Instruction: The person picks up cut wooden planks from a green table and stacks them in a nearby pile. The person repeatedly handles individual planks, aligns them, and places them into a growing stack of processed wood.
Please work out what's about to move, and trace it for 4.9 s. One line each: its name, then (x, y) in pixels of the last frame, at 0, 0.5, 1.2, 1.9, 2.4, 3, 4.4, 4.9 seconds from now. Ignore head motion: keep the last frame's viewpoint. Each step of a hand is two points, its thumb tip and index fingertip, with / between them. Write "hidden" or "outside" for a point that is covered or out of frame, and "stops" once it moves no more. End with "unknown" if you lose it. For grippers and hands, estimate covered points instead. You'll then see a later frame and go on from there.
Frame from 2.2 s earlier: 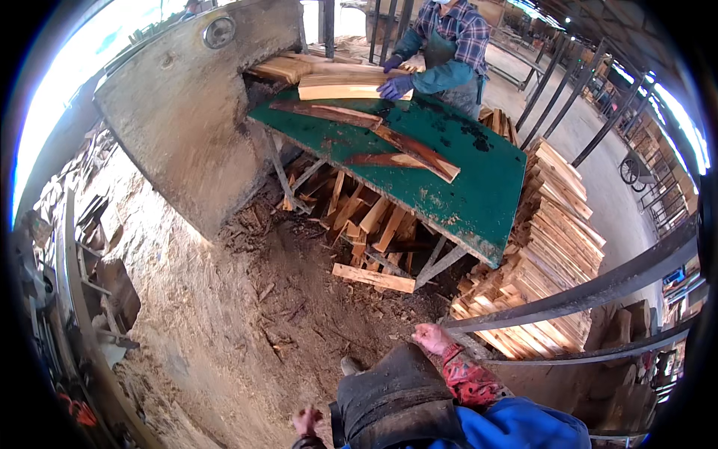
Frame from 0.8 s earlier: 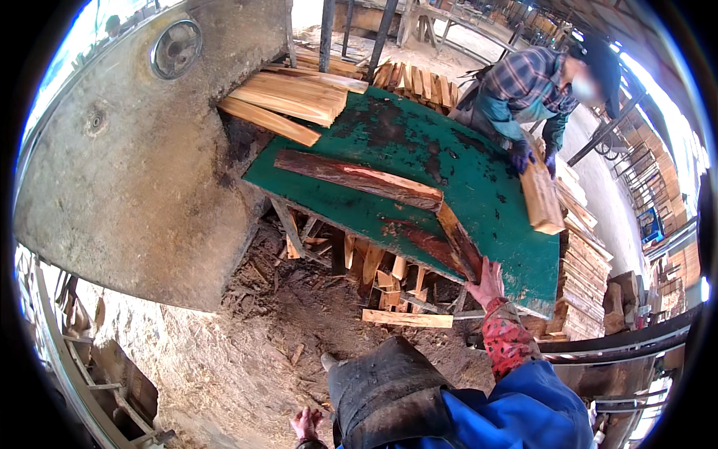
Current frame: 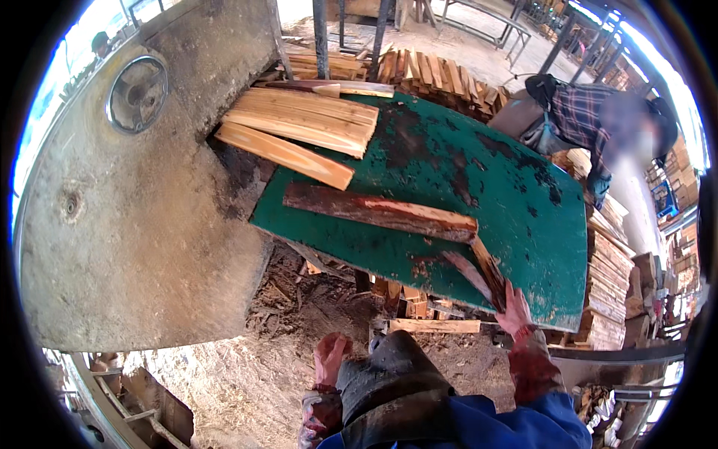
pointed bark offcuts: (485, 275) (503, 288) (558, 325) (381, 214) (315, 222) (282, 228) (242, 239) (297, 226)
long bark-backed slab: (381, 211) (381, 211) (381, 211) (381, 211) (381, 211) (381, 211) (320, 212) (312, 198)
narrow pale plank: (285, 155) (285, 155) (298, 166) (317, 156) (317, 156) hidden hidden hidden
left hand: (341, 338)/(343, 337) (270, 189)/(267, 196) (277, 165)/(276, 167) (289, 190)/(297, 191) (325, 259)/(341, 254) (309, 258)/(328, 260) (262, 263)/(265, 261) (304, 242)/(312, 226)
right hand: (498, 315)/(512, 279) (522, 325)/(527, 295) (545, 382)/(565, 356) (419, 277)/(421, 237) (361, 278)/(363, 236) (330, 286)/(330, 242) (326, 250)/(320, 228) (320, 246)/(317, 203)

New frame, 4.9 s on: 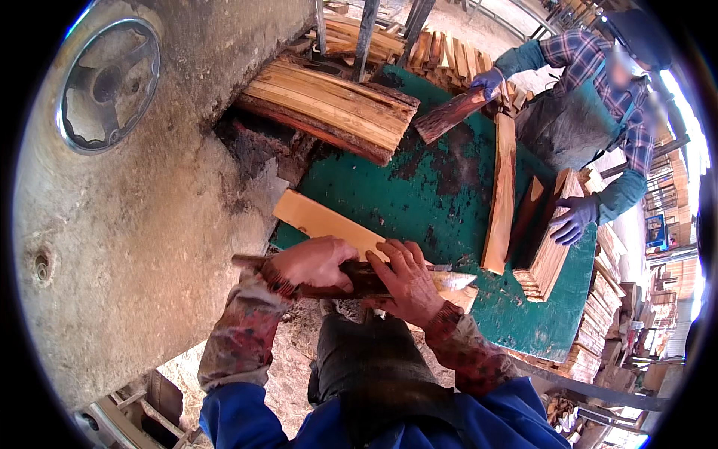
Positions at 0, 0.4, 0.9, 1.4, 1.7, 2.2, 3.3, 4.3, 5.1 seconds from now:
pointed bark offcuts: (348, 278) (354, 240) (331, 236) (317, 243) (317, 246) (315, 240) (311, 252) (306, 249) (306, 243)
long bark-backed slab: (365, 241) (375, 251) (361, 259) (341, 267) (348, 272) (341, 269) (338, 277) stops
long pale slab with reddish bark: (312, 127) (312, 127) (312, 127) (312, 127) (312, 127) (334, 132) (363, 223) (356, 251) (363, 237)
short dark bark piece: (527, 213) (527, 213) (527, 213) (527, 213) (527, 213) (527, 213) (527, 213) (520, 219) (473, 236)
left hand: (347, 286)/(353, 263) (344, 241)/(334, 218) (348, 267)/(350, 265) (353, 265)/(348, 259) (347, 261)/(341, 255) (346, 259)/(343, 258) (333, 258)/(322, 252) (318, 255)/(313, 252) (334, 255)/(329, 252)
right hand: (370, 298)/(373, 251) (373, 281)/(387, 236) (371, 286)/(381, 245) (361, 300)/(369, 258) (436, 223)/(458, 203) (441, 231)/(452, 222) (384, 296)/(391, 274) (510, 228)/(524, 232) (483, 286)/(486, 274)

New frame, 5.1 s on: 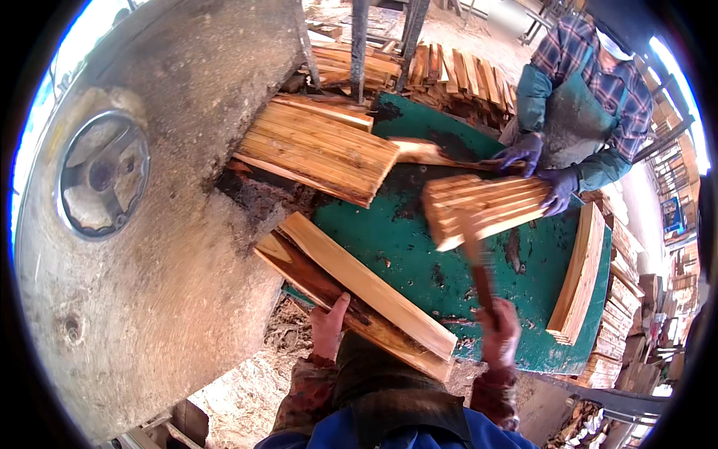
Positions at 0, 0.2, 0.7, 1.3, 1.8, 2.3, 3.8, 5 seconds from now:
long pale slab with reddish bark: (368, 285) (345, 263) (369, 281) (370, 288) (371, 287) (369, 288) hidden hidden
short dark bark piece: (479, 269) (336, 287) (341, 292) (348, 298) (351, 297) (347, 299) (338, 293) (305, 288)
twisted thin wood strip: (449, 157) (449, 157) (449, 157) (457, 220) (469, 211) (483, 190) (348, 254) (343, 238)
thin orange plank: hidden hidden hidden (500, 204) (500, 204) (499, 205) (346, 240) hidden
right hand: (491, 317)/(494, 306) (400, 311)/(391, 287) (370, 332)/(372, 308) (464, 305)/(490, 283) (467, 300)/(489, 281) (475, 248)/(505, 232) (397, 310)/(400, 270) (293, 212)/(289, 194)

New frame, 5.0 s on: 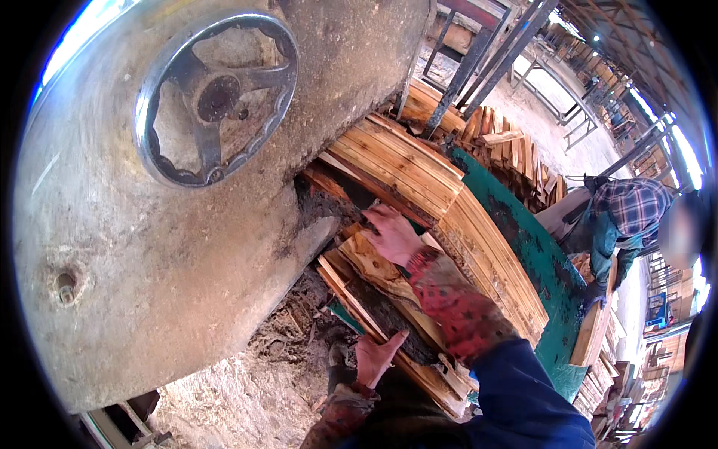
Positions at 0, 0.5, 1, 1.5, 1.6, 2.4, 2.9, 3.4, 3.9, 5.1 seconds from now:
short dark bark piece: (387, 314) (387, 317) (386, 314) (384, 318) (382, 319) (378, 309) (379, 312) (373, 312) (373, 316) hidden
twisted thin wood strip: (381, 269) (384, 273) (386, 277) (395, 288) (394, 287) (374, 258) (372, 262) (368, 257) (374, 275) (395, 295)
rough brown bark strip: (350, 189) (326, 181) (348, 189) (397, 243) (426, 263) (431, 300) (420, 288) (425, 293) (438, 318) (402, 339)
left hand: (404, 333)/(397, 326) (404, 335)/(397, 330) (402, 334)/(397, 328) (395, 330)/(388, 328) (393, 329)/(385, 326) (393, 326)/(386, 324) (393, 328)/(385, 325) (384, 325)/(375, 323) (384, 332)/(375, 327) (398, 338)/(384, 329)
right hand: (364, 233)/(364, 214) (335, 208)/(325, 189) (387, 227)/(383, 220) (456, 299)/(451, 291) (471, 310)/(467, 301) (435, 342)/(447, 312) (421, 329)/(435, 294) (421, 338)/(435, 303) (438, 370)/(456, 337) (413, 282)/(420, 261)

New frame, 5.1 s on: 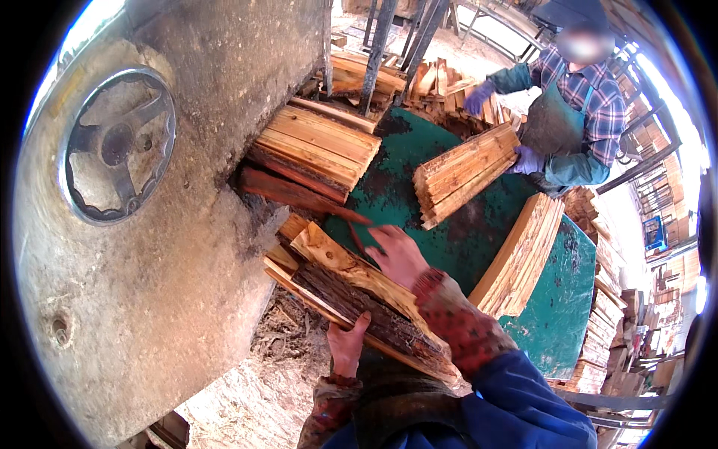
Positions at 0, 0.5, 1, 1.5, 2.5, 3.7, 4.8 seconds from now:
twisted thin wood strip: (357, 269) (341, 258) (350, 265) (392, 291) (408, 304) (399, 294) (407, 302)
rough brown bark strip: (370, 313) (362, 304) (369, 314) (364, 312) (332, 296) (365, 314) (363, 314)
tapered reddish bark strip: (301, 196) (300, 200) (327, 221) (361, 279) (346, 270) (364, 283) (366, 284)
long pinkish slab with bark: (334, 113) (334, 113) (334, 113) (334, 113) (334, 113) (348, 121) (428, 168)
right hand: (369, 253)/(372, 230) (351, 232)/(353, 220) (401, 269)/(397, 262) (430, 328)/(431, 320) (374, 316)/(373, 292) (370, 129)/(374, 113) (493, 223)/(493, 215)

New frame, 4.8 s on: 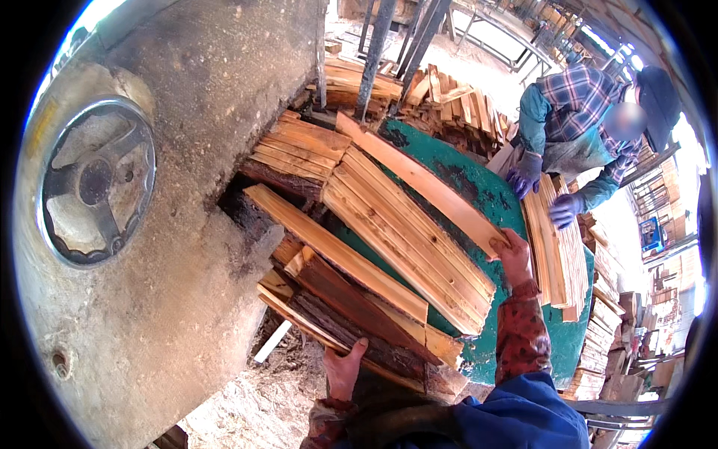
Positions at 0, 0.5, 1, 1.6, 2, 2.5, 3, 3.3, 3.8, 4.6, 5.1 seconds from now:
rough brown bark strip: (359, 337) (332, 326) (350, 330) (342, 323) (330, 326) (337, 320) (336, 320) (341, 326) (352, 330) (351, 333) (357, 344)
tapered reddish bark strip: (361, 306) (375, 342) (355, 315) (349, 309) (358, 315) (366, 313) (364, 314) (366, 314) (362, 310) (358, 313) (359, 322)
long pinkish slab with bark: (424, 185) (363, 297) (355, 294) (355, 300) (414, 135) outside hidden hidden hidden hidden hidden
dark slab with pale oval patch: (280, 180) (280, 180) (280, 180) (280, 180) (280, 180) (280, 180) (330, 190) (329, 193) (356, 228) (381, 258) (465, 352)
left hand: (364, 340)/(349, 334) (359, 338)/(345, 332) (358, 335)/(346, 328) (358, 337)/(346, 330) (355, 337)/(340, 333) (367, 338)/(353, 331) (367, 339)/(352, 332) (367, 338)/(353, 333) (364, 338)/(349, 330) (362, 337)/(348, 329) (345, 333)/(332, 329)
right hand: (491, 241)/(491, 233) (450, 356)/(451, 334) (424, 364)/(424, 330) (422, 380)/(425, 335) (478, 312)/(493, 248) (392, 228)/(395, 214) (386, 239)/(380, 210) (390, 229)/(386, 209) (423, 258)/(423, 249) (451, 296)/(456, 293) (493, 409)/(489, 415)

